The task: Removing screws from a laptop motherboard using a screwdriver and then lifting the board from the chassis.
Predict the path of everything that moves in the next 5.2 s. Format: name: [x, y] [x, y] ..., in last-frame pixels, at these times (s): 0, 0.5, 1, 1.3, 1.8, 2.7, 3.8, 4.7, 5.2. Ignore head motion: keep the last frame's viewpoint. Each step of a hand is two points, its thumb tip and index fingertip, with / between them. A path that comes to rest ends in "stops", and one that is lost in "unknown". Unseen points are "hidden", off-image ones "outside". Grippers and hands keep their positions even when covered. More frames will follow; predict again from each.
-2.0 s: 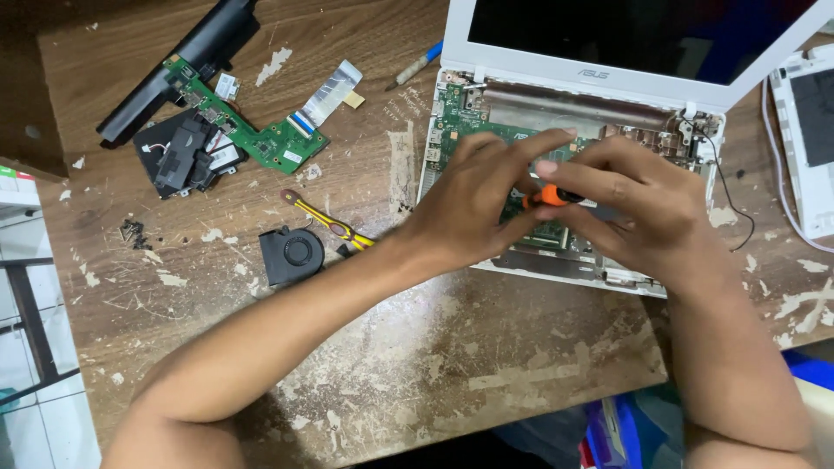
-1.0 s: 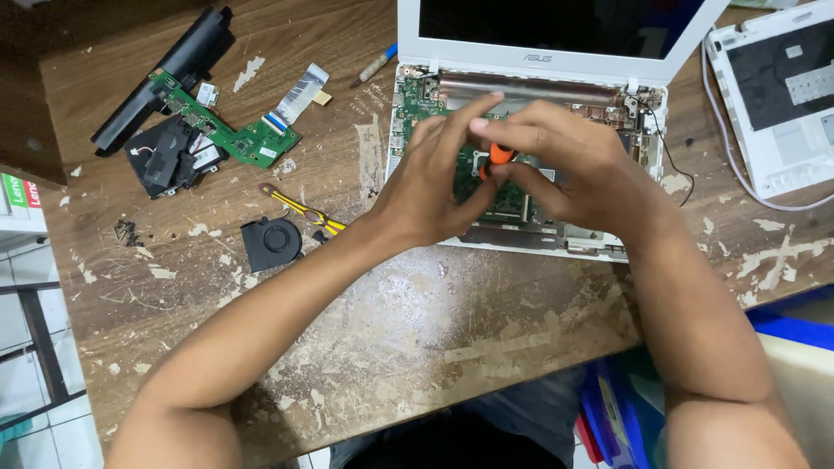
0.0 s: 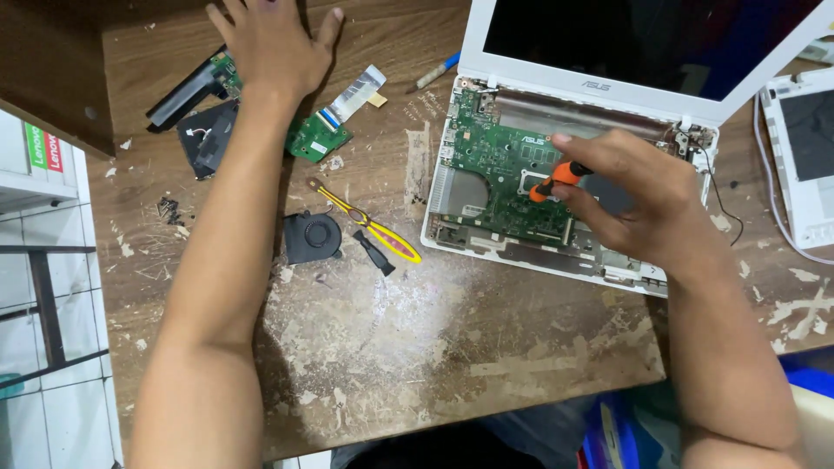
left hand: [335, 9]/outside [337, 11]/outside [335, 20]/outside [338, 22]/outside [352, 36]/outside [546, 206]/[558, 146] [523, 212]/[549, 137] [517, 215]/[542, 159] [516, 218]/[547, 166]
right hand: [553, 192]/[561, 143] [550, 192]/[555, 153] [549, 199]/[542, 160] [550, 198]/[540, 164] [545, 204]/[543, 168] [544, 198]/[545, 151] [545, 211]/[546, 158] [547, 198]/[549, 148] [561, 196]/[552, 151]

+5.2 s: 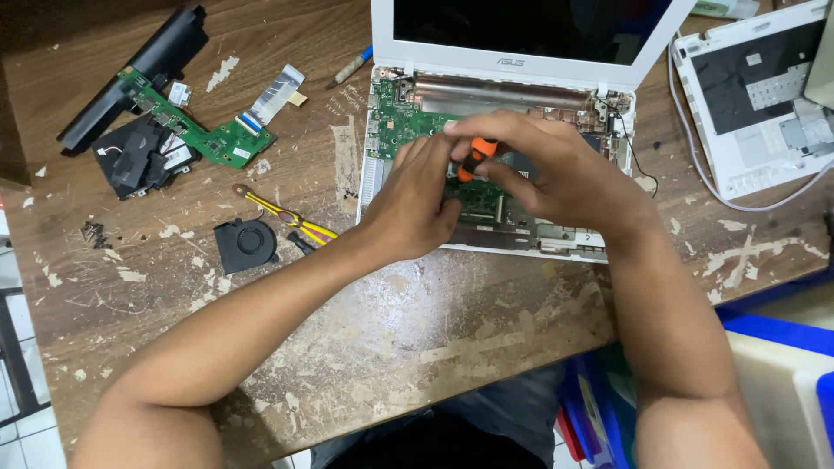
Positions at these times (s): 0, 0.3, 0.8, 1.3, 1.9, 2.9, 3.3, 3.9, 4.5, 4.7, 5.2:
orange and black screwdriver: [480, 151] [483, 146] [492, 143] [492, 143] [483, 148] [474, 158] [476, 153] [475, 155] [486, 148] [483, 153] [500, 123]
left hand: [448, 203]/[467, 148] [452, 205]/[472, 141] [443, 198]/[477, 149] [447, 197]/[473, 157] [443, 197]/[459, 183] [446, 198]/[466, 166] [445, 195]/[462, 166] [447, 193]/[468, 161] [446, 192]/[469, 158] [446, 193]/[466, 158] [454, 194]/[472, 143]
right hand: [475, 175]/[449, 131] [461, 179]/[453, 115] [461, 172]/[468, 111] [463, 175]/[468, 107] [456, 181]/[448, 114] [462, 179]/[441, 133] [461, 174]/[438, 118] [459, 176]/[438, 124] [462, 170]/[445, 116] [465, 174]/[441, 123] [487, 143]/[488, 70]

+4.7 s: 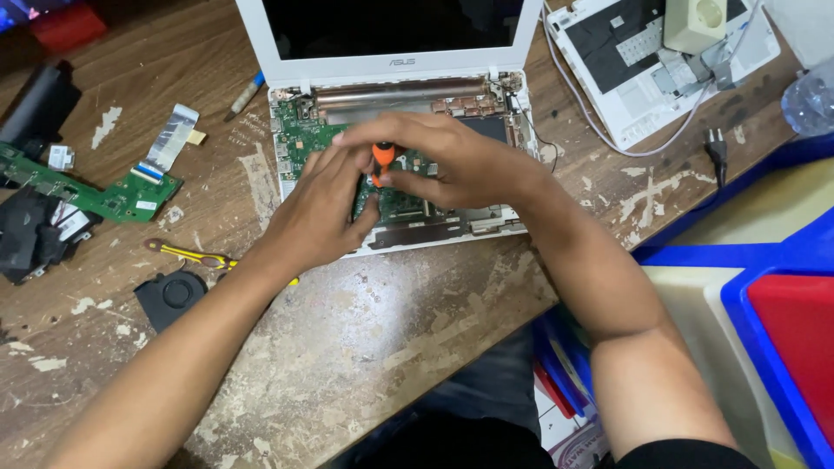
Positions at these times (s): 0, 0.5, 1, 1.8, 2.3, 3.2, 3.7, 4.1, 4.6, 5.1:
orange and black screwdriver: [383, 155] [391, 123] [399, 103] [373, 136] [370, 145] [362, 189] [365, 198] [372, 196] [373, 187] [379, 190]
tiny motherboard screw: hidden hidden [364, 170] [259, 226] hidden hidden hidden hidden hidden hidden
left hand: [369, 199]/[379, 162] [376, 199]/[378, 146] [369, 180]/[361, 176] [260, 233]/[249, 222] [281, 232]/[271, 219] [272, 228]/[265, 220] [269, 224]/[265, 224] [359, 283]/[335, 292] outside/[703, 454] outside/[706, 447]
right hand: [374, 179]/[331, 135] [386, 145]/[363, 76] [388, 119]/[390, 43] [363, 146]/[358, 88] [358, 160]/[349, 103] [356, 215]/[335, 167] [355, 219]/[330, 178] [359, 218]/[342, 175] [364, 221]/[352, 167] [368, 222]/[353, 168]

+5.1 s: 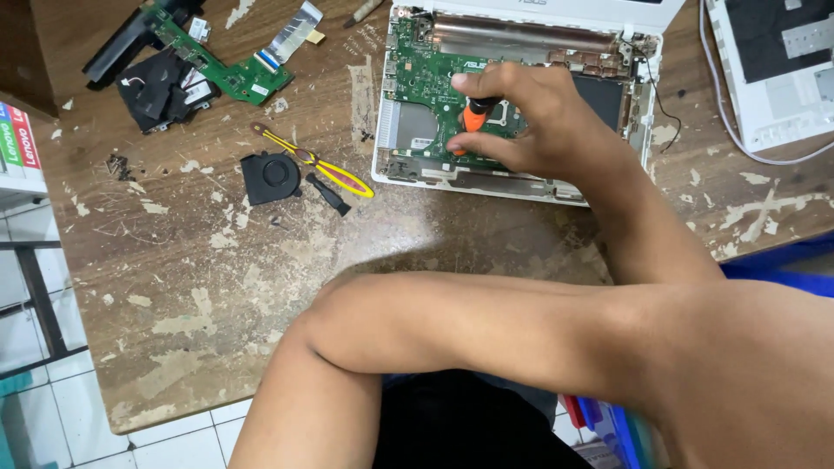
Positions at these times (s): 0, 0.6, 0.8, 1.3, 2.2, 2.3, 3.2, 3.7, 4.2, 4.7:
orange and black screwdriver: [473, 119] [467, 114] [466, 121] [474, 113] [461, 125] [462, 125] [465, 112] [459, 108] [456, 111] [451, 129]
left hand: [794, 431]/[787, 413] [552, 193]/[543, 205] [427, 123]/[413, 109] [461, 138]/[476, 112] [458, 155]/[458, 139] [457, 154]/[456, 141] [464, 144]/[468, 92] [458, 146]/[462, 86] [463, 144]/[448, 68] [446, 147]/[460, 102]
right hand: [451, 152]/[457, 86] [460, 150]/[447, 90] [449, 160]/[449, 104] [457, 137]/[465, 94] [445, 155]/[451, 117] [445, 154]/[451, 113] [455, 135]/[439, 85] [449, 131]/[433, 63] [451, 136]/[443, 51] [452, 134]/[449, 44]

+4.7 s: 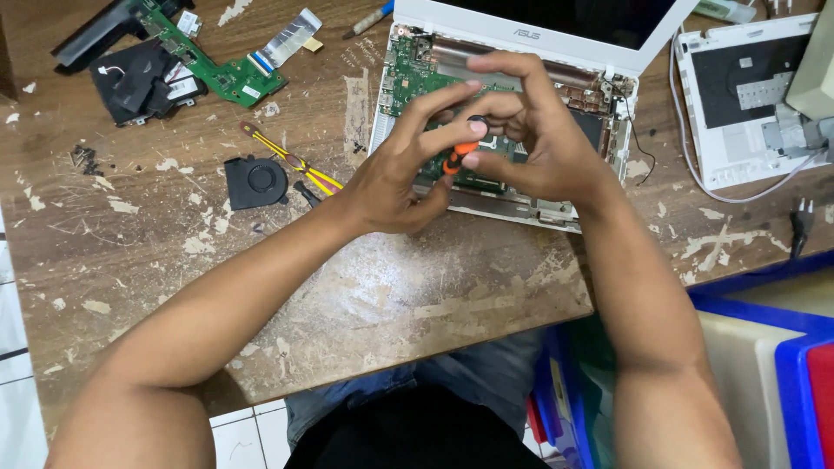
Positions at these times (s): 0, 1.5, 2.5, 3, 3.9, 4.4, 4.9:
orange and black screwdriver: [463, 152] [465, 148] [463, 149] [475, 140] [470, 154] [465, 155] [463, 153]
left hand: [452, 168]/[478, 128] [488, 163]/[477, 131] [490, 161]/[476, 133] [472, 141]/[484, 128] [488, 170]/[485, 142] [492, 171]/[473, 147] [486, 163]/[472, 142]
right hand: [463, 157]/[470, 72] [451, 181]/[449, 154] [455, 186]/[450, 156] [462, 185]/[451, 147] [457, 170]/[466, 149] [455, 178]/[467, 161] [455, 182]/[451, 159]

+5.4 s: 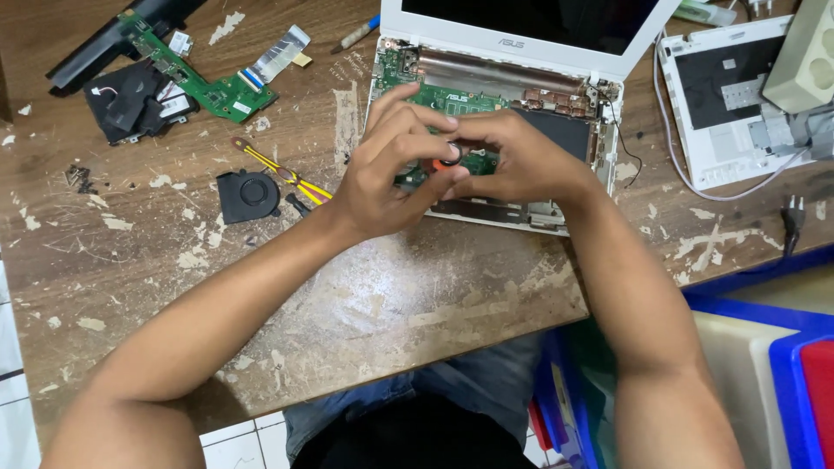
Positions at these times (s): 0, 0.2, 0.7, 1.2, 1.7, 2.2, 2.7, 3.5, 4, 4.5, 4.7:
orange and black screwdriver: [443, 163] [444, 161] [442, 164] [443, 164] [446, 167] [447, 146] [446, 154] [448, 149] [454, 150] [444, 164] [452, 162]
left hand: [464, 173]/[452, 155] [458, 174]/[452, 153] [456, 173]/[451, 156] [465, 176]/[454, 156] [474, 181]/[455, 155] [420, 146]/[440, 95] [432, 173]/[449, 126] [440, 175]/[448, 120] [455, 182]/[451, 135] [440, 186]/[449, 175] [448, 182]/[445, 172]
right hand: [438, 194]/[434, 172] [440, 181]/[429, 156] [435, 181]/[438, 159] [435, 189]/[443, 168] [439, 182]/[449, 166] [446, 166]/[430, 110] [440, 171]/[426, 116] [435, 170]/[424, 109] [431, 174]/[427, 113] [427, 179]/[420, 135] [431, 174]/[423, 130]

